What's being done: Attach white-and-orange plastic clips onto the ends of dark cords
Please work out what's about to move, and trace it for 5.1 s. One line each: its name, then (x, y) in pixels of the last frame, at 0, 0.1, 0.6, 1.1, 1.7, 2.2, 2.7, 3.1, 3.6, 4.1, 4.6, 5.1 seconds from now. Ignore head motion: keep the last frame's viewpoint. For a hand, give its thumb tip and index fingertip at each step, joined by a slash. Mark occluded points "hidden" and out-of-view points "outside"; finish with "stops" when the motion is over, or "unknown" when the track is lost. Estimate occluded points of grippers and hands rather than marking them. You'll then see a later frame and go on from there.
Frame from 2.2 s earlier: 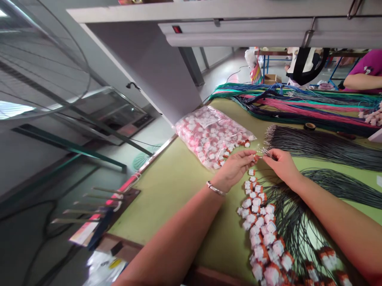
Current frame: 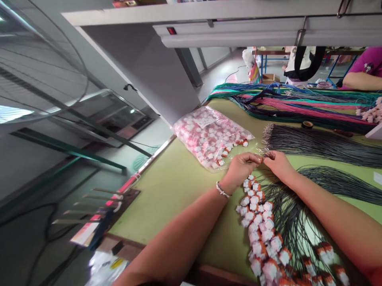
white-and-orange plastic clip: (258, 161) (256, 163) (245, 175) stops
white-and-orange plastic clip: hidden hidden hidden (241, 152) (253, 161) (254, 162) (258, 163) (256, 162) (257, 165) (247, 171) stops
white-and-orange plastic clip: hidden hidden hidden hidden hidden hidden hidden hidden hidden (245, 143) (243, 147) (252, 160)
left hand: (260, 164)/(260, 164) (260, 166)/(262, 166) (231, 152)/(235, 153) (244, 154)/(245, 154) (254, 155)/(253, 157) (259, 160)/(257, 159) (262, 163)/(259, 163) (260, 159)/(256, 159) (261, 162)/(259, 162) (248, 144)/(247, 146) (249, 151)/(248, 146) (258, 165)/(256, 158)

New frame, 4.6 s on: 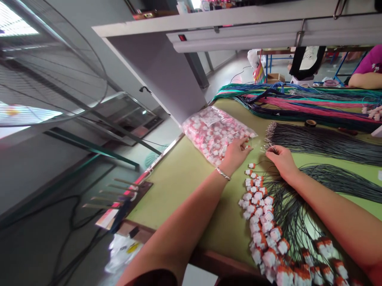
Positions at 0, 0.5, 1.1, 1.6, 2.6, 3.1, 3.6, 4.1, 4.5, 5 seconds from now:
white-and-orange plastic clip: (245, 145) (254, 156) (255, 158) (256, 159) (259, 165) (250, 162) (250, 162) hidden hidden hidden
left hand: (251, 148)/(251, 143) (259, 161)/(257, 155) (256, 157)/(257, 153) (261, 161)/(258, 159) (264, 169)/(264, 168) (236, 149)/(239, 150) (250, 151)/(248, 154) (252, 157)/(252, 153) (254, 158)/(255, 155) (254, 159)/(254, 156)
right hand: (267, 153)/(267, 156) (264, 157)/(266, 159) (265, 157)/(267, 160) (263, 159)/(265, 162) (265, 153)/(268, 157) (265, 156)/(266, 159) (263, 157)/(265, 160) (263, 158)/(265, 163) stops

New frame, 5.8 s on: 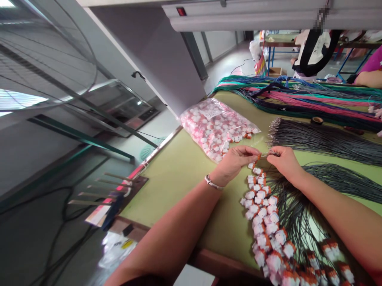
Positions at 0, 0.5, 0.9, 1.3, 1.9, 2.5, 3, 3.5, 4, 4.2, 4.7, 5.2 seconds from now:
white-and-orange plastic clip: (259, 156) (261, 157) (262, 156) (260, 155) (260, 157) (261, 155) (261, 156) (264, 162) (257, 167) stops
left hand: (260, 159)/(258, 156) (265, 161)/(263, 160) (266, 158)/(262, 157) (262, 157)/(260, 153) (262, 160)/(265, 155) (263, 159)/(264, 154) (261, 159)/(264, 154) (265, 166)/(269, 163) (237, 138)/(236, 134) (239, 126)/(239, 129) (247, 141)/(243, 130) (255, 143)/(256, 145)
right hand: (269, 157)/(272, 162) (269, 155)/(271, 160) (267, 156)/(270, 160) (269, 153)/(270, 156) (270, 156)/(271, 159) (269, 156)/(269, 158) (270, 155)/(269, 159) (270, 151)/(273, 156) (267, 153)/(266, 152) (268, 154)/(267, 156) (268, 155)/(270, 159) (270, 152)/(271, 155)

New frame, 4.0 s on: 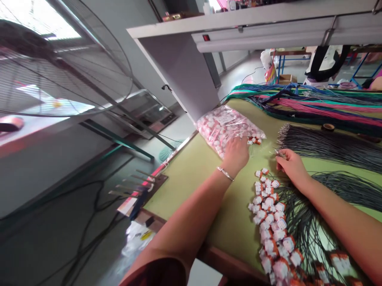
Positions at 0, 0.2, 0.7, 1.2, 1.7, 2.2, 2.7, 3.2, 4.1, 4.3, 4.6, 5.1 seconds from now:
white-and-orange plastic clip: hidden hidden hidden (261, 142) (265, 158) (266, 160) (267, 162) (268, 163) (267, 164) (269, 165) (268, 163) (269, 161)
left hand: (246, 142)/(245, 138) (248, 131)/(248, 133) (256, 145)/(252, 135) (263, 147)/(264, 149) (270, 162)/(268, 157) (271, 165)/(270, 160) (272, 164)/(272, 162) (272, 166)/(273, 163) (272, 167)/(272, 164) (274, 168)/(275, 166) (273, 167)/(274, 164) (272, 163)/(270, 161)
right hand: (275, 157)/(274, 156) (275, 158)/(275, 160) (276, 159)/(277, 164) (278, 157)/(279, 160) (279, 158)/(279, 161) (278, 161)/(279, 164) stops

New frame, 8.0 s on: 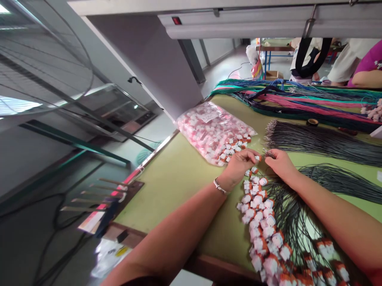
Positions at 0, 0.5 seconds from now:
left hand: (261, 162)/(256, 163) (263, 158)/(261, 153)

